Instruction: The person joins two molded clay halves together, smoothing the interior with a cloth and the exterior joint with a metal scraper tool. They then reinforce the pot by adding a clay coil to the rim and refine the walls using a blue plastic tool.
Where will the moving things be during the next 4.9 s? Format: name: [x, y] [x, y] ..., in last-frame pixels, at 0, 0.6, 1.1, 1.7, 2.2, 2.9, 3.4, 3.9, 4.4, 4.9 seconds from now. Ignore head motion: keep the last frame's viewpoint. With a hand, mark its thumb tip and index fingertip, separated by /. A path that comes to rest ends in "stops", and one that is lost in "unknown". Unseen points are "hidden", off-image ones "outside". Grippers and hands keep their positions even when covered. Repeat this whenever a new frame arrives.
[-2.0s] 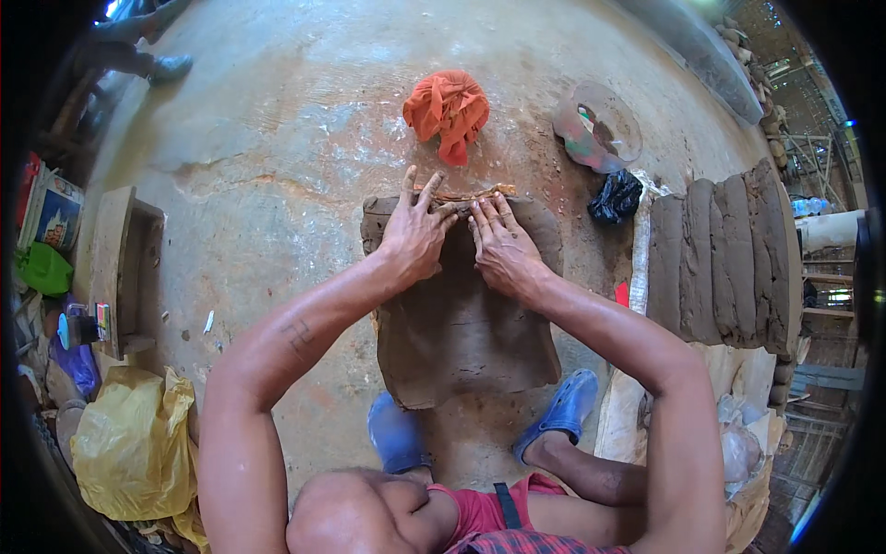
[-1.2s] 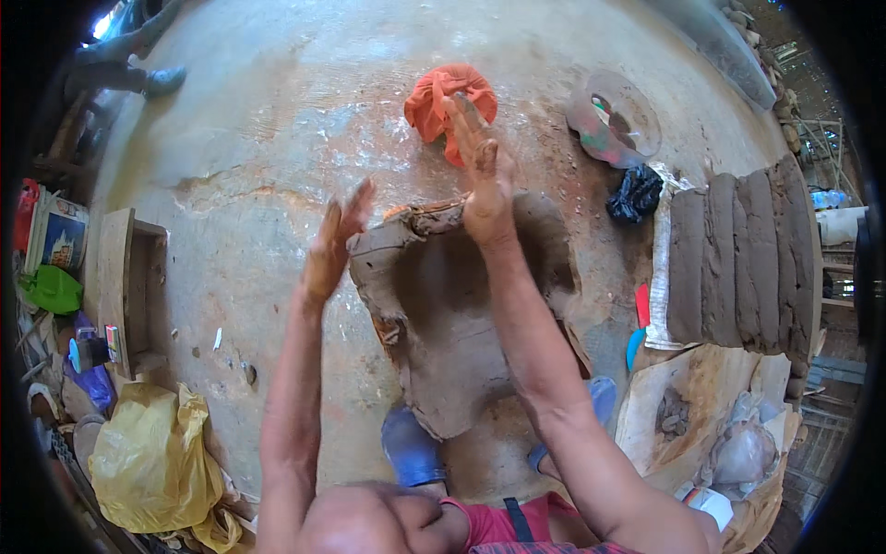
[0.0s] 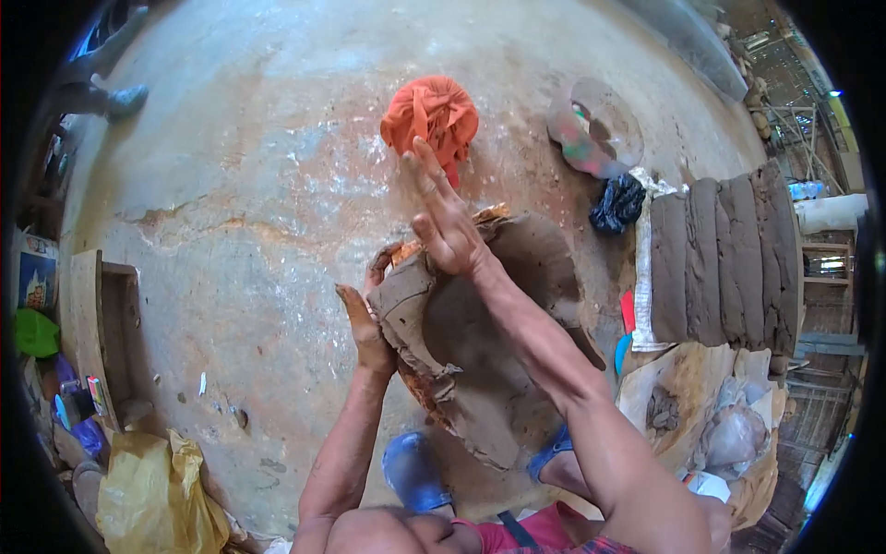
clay-lined orange pot mold half: [482, 332] [493, 341] [491, 340] [497, 339] [499, 336] [486, 348] stops
left hand: [334, 285]/[395, 250] [351, 278]/[404, 245] [338, 281]/[393, 252] [362, 268]/[409, 242] [364, 268]/[409, 241] [358, 271]/[404, 244] [342, 276]/[395, 245] [320, 292]/[372, 258] stops
right hand: [416, 228]/[410, 158] [431, 220]/[422, 158] [521, 199]/[537, 213] [493, 230]/[511, 219] [490, 237]/[505, 197] [490, 237]/[506, 181] [495, 293]/[480, 226] [430, 327]/[421, 251] [428, 327]/[408, 264] [429, 316]/[423, 246]

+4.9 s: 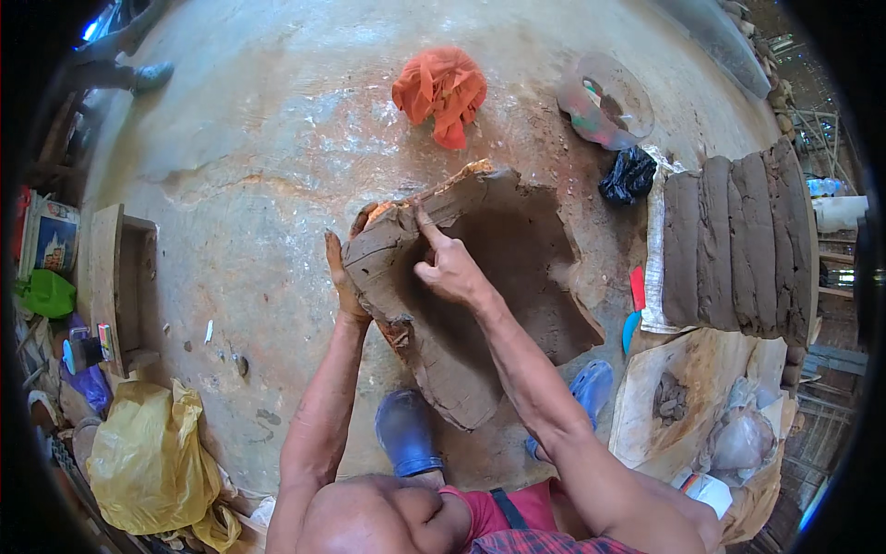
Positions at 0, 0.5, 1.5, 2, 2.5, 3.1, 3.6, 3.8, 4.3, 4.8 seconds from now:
clay-lined orange pot mold half: [471, 284] [469, 287] [462, 288] [464, 291] [469, 290] [458, 292] [451, 297] [452, 307] [447, 315] [497, 274]
blue plastic scraper: [630, 330] [630, 330] [630, 330] [630, 330] [630, 330] [620, 319] [678, 208] [632, 104] [625, 98] [514, 205]
left hand: [321, 231]/[371, 203] [321, 232]/[368, 204] [320, 231]/[370, 205] [321, 231]/[373, 205] [310, 237]/[361, 210] [301, 232]/[352, 203] [301, 249]/[343, 221] [312, 277]/[343, 257] [341, 350]/[360, 339] [409, 278]/[409, 253]
right hand: [425, 265]/[422, 198] [424, 256]/[411, 198] [467, 227]/[458, 160] [478, 236]/[459, 172] [417, 273]/[421, 200] [607, 323]/[627, 322] [684, 222]/[683, 225] [639, 117]/[642, 117] [631, 106]/[636, 105] [529, 227]/[531, 199]

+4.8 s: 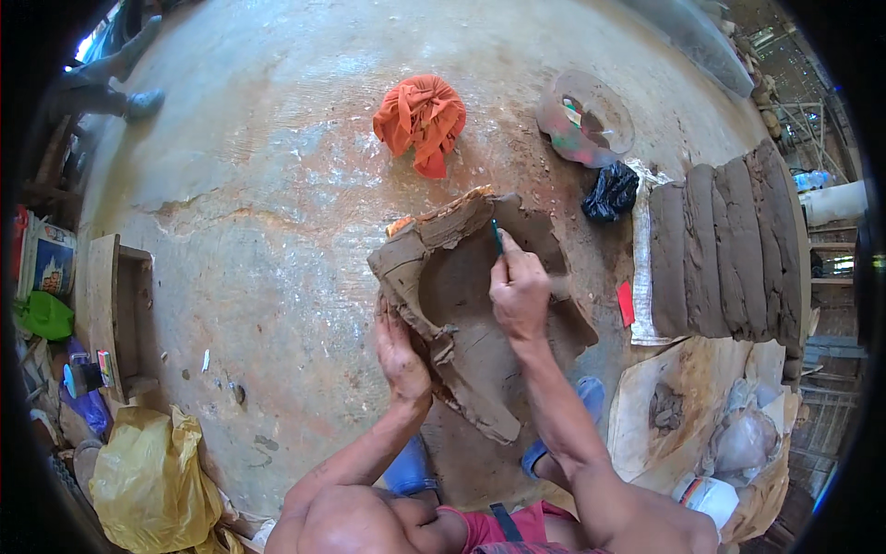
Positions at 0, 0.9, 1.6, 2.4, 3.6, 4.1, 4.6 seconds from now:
clay-lined orange pot mold half: [482, 305] [454, 318] [462, 323] [488, 321] [508, 318] stops
blue plastic scraper: [497, 237] [392, 319] [426, 255] [471, 258] [499, 378] [524, 289] [519, 302]
left hand: [396, 312]/[397, 287] [344, 310]/[369, 300] [360, 298]/[381, 285] [404, 275]/[407, 252] [450, 265]/[446, 240] [456, 255]/[451, 234] [439, 263]/[442, 244]
right hand: [512, 257]/[513, 229] [417, 330]/[400, 316] [446, 271]/[436, 249] [495, 272]/[486, 251] [522, 388]/[507, 373] [540, 295]/[537, 288] [540, 336]/[530, 318]

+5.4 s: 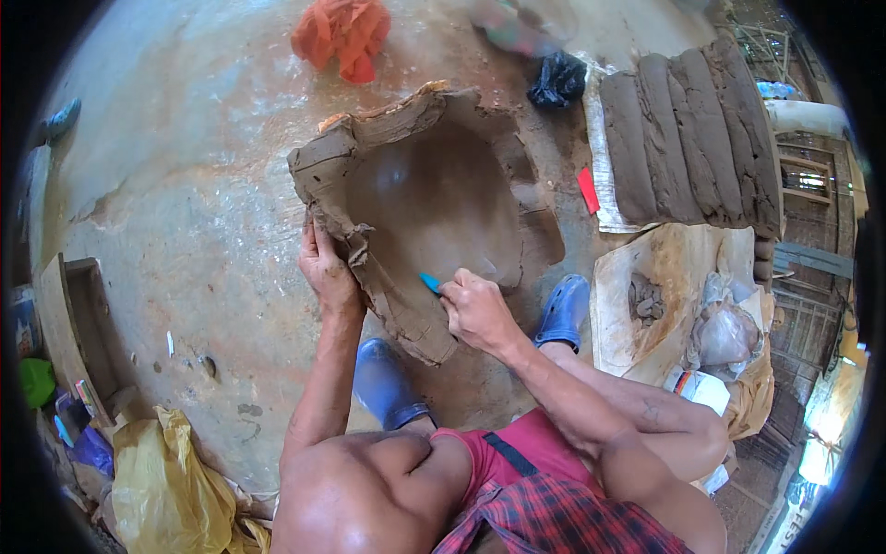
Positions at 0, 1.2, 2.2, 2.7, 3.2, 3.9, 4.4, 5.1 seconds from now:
clay-lined orange pot mold half: [429, 215] [423, 223] [424, 226] [422, 222] [425, 220] [425, 220] [409, 217] [403, 240]
blue plastic scraper: [432, 284] [345, 188] [412, 129] [373, 145] [371, 265] [637, 295] [736, 309] [548, 200]
wide clay offcut strip: hidden hidden hidden [325, 152] [305, 168] [539, 195] [757, 305] hidden
left hand: [319, 221]/[327, 201] [300, 229]/[313, 212] [295, 157]/[282, 139] [336, 163]/[321, 130] [314, 155]/[296, 117] [508, 226]/[535, 87] [317, 136]/[310, 122] [279, 274]/[229, 251]
right hand: [451, 300]/[451, 290] [366, 195]/[354, 181] [415, 145]/[425, 132] [372, 138]/[370, 140] [375, 267]/[371, 263] [472, 303]/[473, 274] [733, 320]/[735, 314] [557, 208]/[554, 203]

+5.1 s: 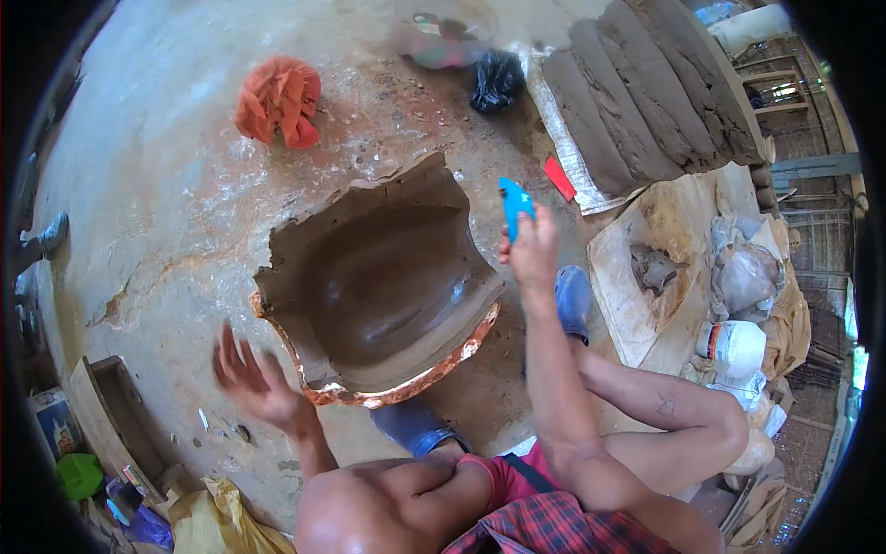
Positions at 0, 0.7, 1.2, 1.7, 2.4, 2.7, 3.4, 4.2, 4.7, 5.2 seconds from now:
clay-lined orange pot mold half: [381, 284] [385, 289] [389, 294] [389, 294] [389, 294] [376, 297] [367, 252] [348, 270] stops
blue plastic scraper: [515, 206] [422, 232] [310, 283] [256, 342] [754, 251] [693, 248] [322, 321] [318, 330] [385, 379] [504, 263]
long clay offcut strip: hidden [435, 181] [334, 157] [156, 332] [728, 259] hidden hidden hidden hidden hidden
short curved clay offcut: hidden hidden hidden hidden hidden hidden hidden [345, 330] [334, 366] [508, 197]
left hand: [277, 341]/[229, 329] [432, 187]/[414, 173] [379, 76]/[375, 73] [57, 326]/[54, 205] [478, 402]/[495, 402] [397, 388]/[401, 370] [263, 214]/[287, 207] [362, 337]/[347, 325] [351, 372]/[335, 365] [474, 332]/[470, 273]
right hand: [525, 212]/[521, 207] [428, 220]/[420, 229] [313, 278]/[316, 290] [258, 319]/[252, 316] [723, 256]/[733, 260] [700, 259]/[700, 263] [347, 324]/[349, 318] [337, 326]/[342, 320] [375, 357]/[381, 342] [524, 258]/[533, 268]

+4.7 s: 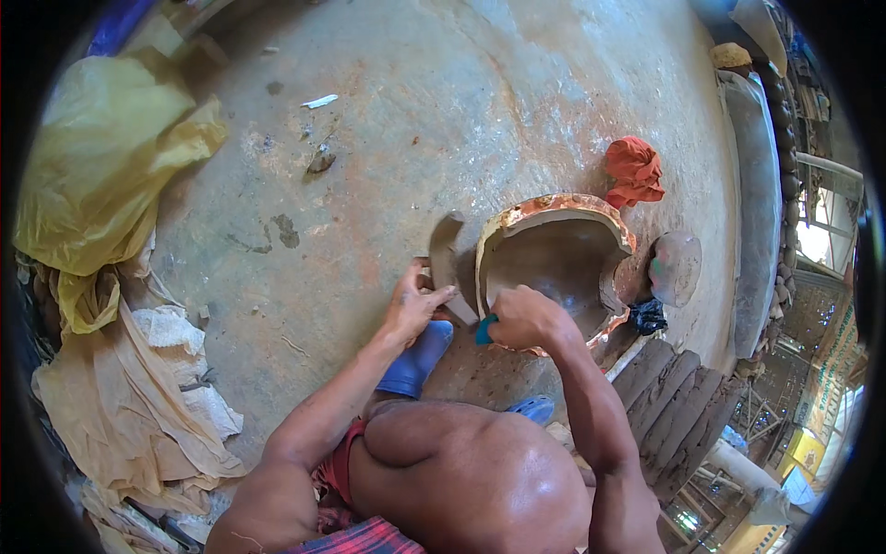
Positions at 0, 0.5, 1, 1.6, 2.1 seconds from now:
clay-lined orange pot mold half: [554, 273] [554, 273] [533, 267] [527, 263] [465, 104]
blue plastic scraper: [485, 330] [628, 382] [580, 416] [574, 372] [574, 372]
short curved clay offcut: [446, 266] [649, 366] hidden hidden hidden
left hand: [453, 287]/[439, 264] [587, 387]/[618, 367] [566, 195]/[554, 183] [493, 248]/[480, 220] [394, 109]/[395, 112]
right hand: [502, 314]/[506, 313] [624, 390]/[617, 397] [582, 428]/[570, 433] [578, 331]/[549, 317] [558, 132]/[537, 140]

